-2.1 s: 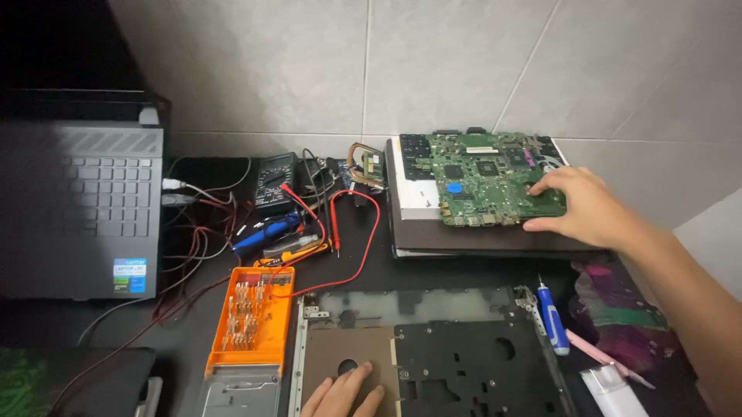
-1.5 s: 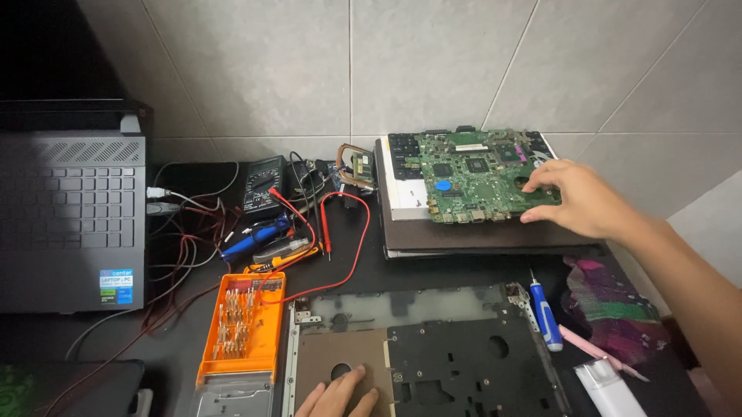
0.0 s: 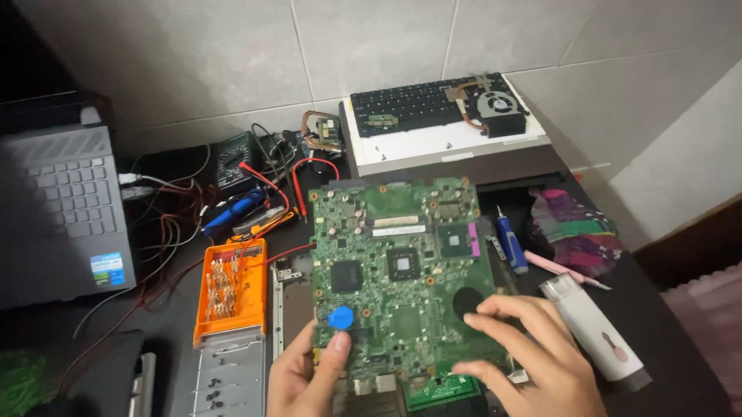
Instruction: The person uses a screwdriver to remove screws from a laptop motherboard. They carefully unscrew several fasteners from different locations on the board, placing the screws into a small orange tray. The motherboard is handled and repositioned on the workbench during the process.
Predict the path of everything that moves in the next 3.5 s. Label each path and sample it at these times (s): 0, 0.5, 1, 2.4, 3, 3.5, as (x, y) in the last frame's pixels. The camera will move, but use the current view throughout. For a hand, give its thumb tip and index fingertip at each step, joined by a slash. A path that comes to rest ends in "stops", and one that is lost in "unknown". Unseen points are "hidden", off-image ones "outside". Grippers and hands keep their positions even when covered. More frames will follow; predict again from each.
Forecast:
green laptop motherboard: (400, 278) (405, 306) (419, 324) (436, 220) (429, 227) (426, 229)
left hand: (344, 331)/(352, 311) (336, 354)/(333, 320) (342, 361)/(354, 333) (380, 243)/(373, 232) (373, 245)/(365, 235) (374, 244)/(365, 239)
right hand: (460, 353)/(466, 327) (511, 322)/(512, 287) (509, 323)/(486, 301) (485, 210)/(484, 201) (480, 225)/(487, 211) (538, 227)/(535, 202)

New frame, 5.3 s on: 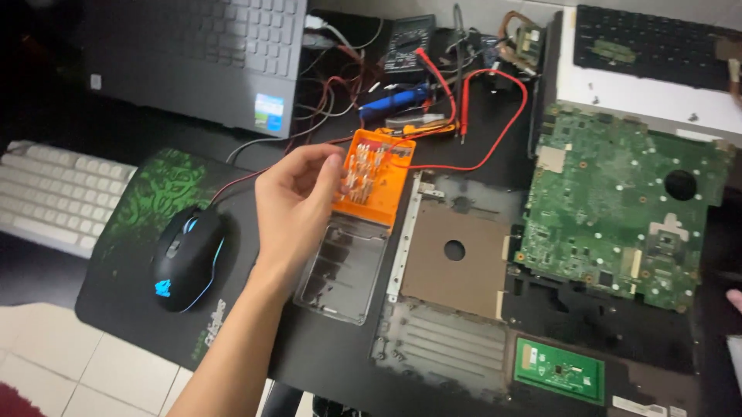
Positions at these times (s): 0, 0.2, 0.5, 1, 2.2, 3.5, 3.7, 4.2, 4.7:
blue and grey screwdriver: hidden (672, 276) (453, 252) (405, 257) (510, 263) (677, 339) (679, 348) (676, 350) (691, 354)
tiny black screw: hidden hidden hidden hidden (411, 247) (527, 292) (523, 301) (525, 306) (540, 315)
left hand: (337, 156)/(343, 149) (331, 153)/(339, 149) (321, 154)/(331, 150) (319, 154)/(329, 150) (367, 179)/(378, 177) (520, 297)/(526, 291) (524, 306)/(531, 300) (526, 309)/(529, 305) (540, 324)/(542, 307)

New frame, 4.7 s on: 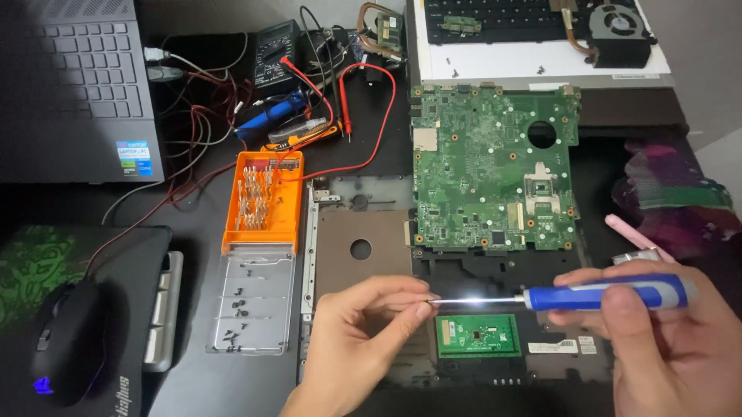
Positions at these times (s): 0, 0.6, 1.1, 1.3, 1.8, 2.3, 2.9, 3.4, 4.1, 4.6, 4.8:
blue and grey screwdriver: (559, 299) (494, 226) (463, 209) (460, 209) (462, 220) (458, 234) (444, 244) (443, 248) (436, 246) stops
left hand: (430, 311)/(430, 293) (451, 267)/(456, 256) (445, 242)/(451, 239) (443, 239)/(450, 235) (445, 246)/(448, 239) (444, 246)/(429, 256) (433, 245)/(416, 265) (413, 220)/(413, 203) (417, 224)/(415, 235) stops
right hand: (608, 276)/(604, 272) (476, 235)/(495, 215) (456, 219)/(439, 157) (457, 219)/(440, 167) (433, 236)/(470, 212) (444, 256)/(451, 222) (427, 272)/(443, 243) (479, 259)/(497, 274) (485, 252)/(484, 270) (433, 258)/(473, 250) (423, 256)/(478, 249)

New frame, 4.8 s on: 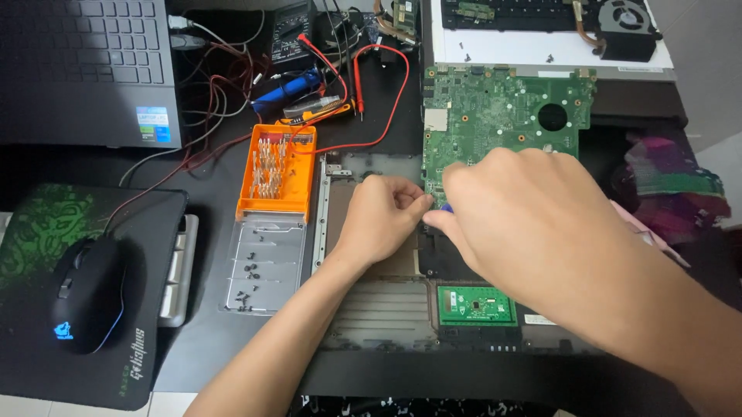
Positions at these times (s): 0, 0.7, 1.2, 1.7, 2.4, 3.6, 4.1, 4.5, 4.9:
blue and grey screwdriver: (448, 208) (464, 211) (467, 211) (463, 207) (488, 201) (295, 244) (322, 228) (547, 230) (603, 252)
tiny black screw: hidden hidden hidden hidden hidden (233, 253) (234, 238) (403, 208) (467, 221)
left hand: (428, 198)/(422, 212) (428, 198)/(422, 213) (427, 198)/(420, 212) (428, 197)/(420, 212) (430, 197)/(423, 208) (434, 201)/(425, 209) (429, 204)/(421, 212) (428, 201)/(430, 196) (460, 234)/(468, 217)
right hand: (436, 221)/(488, 215) (448, 217)/(510, 238) (447, 217)/(516, 240) (443, 213)/(469, 203) (449, 212)/(472, 173) (291, 252)/(290, 232) (322, 235)/(320, 218) (565, 231)/(572, 214) (627, 256)/(630, 243)

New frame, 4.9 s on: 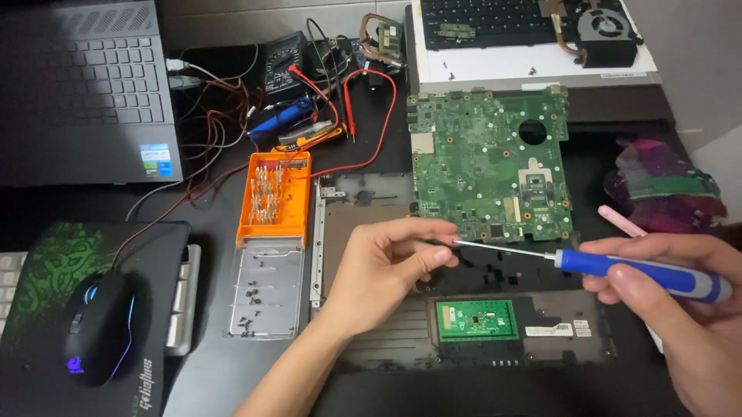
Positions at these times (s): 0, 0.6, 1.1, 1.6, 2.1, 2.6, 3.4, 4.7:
blue and grey screwdriver: (591, 264) (585, 271) (578, 273) (574, 260) (574, 246) (558, 201) (522, 194) (515, 227)
tiny black screw: (453, 241) (453, 248) (453, 256) (458, 258) (466, 254) (478, 244) (498, 227) hidden
left hand: (448, 253)/(456, 235) (455, 254)/(464, 249) (454, 260)/(462, 259) (456, 264)/(463, 261) (460, 268)/(466, 250) (504, 239)/(508, 232) (491, 230)/(499, 229) (481, 236)/(492, 244)
right hand: (615, 268)/(617, 254) (607, 274)/(608, 266) (597, 275)/(595, 267) (581, 266)/(607, 230) (564, 252)/(601, 211) (524, 214)/(562, 158) (525, 203)/(509, 155) (506, 242)/(491, 194)

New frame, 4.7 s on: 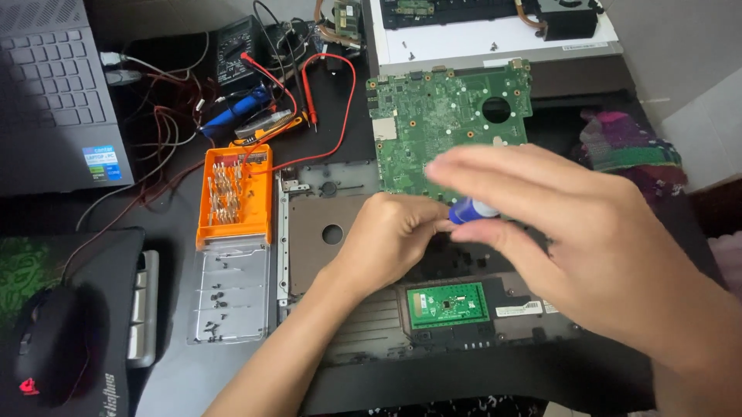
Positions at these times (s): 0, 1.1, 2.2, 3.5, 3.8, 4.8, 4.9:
blue and grey screwdriver: (466, 211) (463, 212) (467, 215) (260, 266) (245, 273) (553, 231) (566, 237)
tiny black screw: hidden hidden hidden (174, 291) (174, 291) (406, 220) (416, 222)
left hand: (445, 220)/(456, 228) (423, 224)/(431, 236) (417, 235)/(435, 238) (330, 291)/(387, 246) (429, 225)/(439, 225) (418, 226)/(426, 218) (416, 228)/(423, 214)
right hand: (458, 227)/(440, 177) (475, 224)/(471, 220) (455, 236)/(486, 208) (250, 257)/(283, 241) (239, 277)/(252, 261) (600, 218)/(607, 256) (631, 238)/(615, 229)

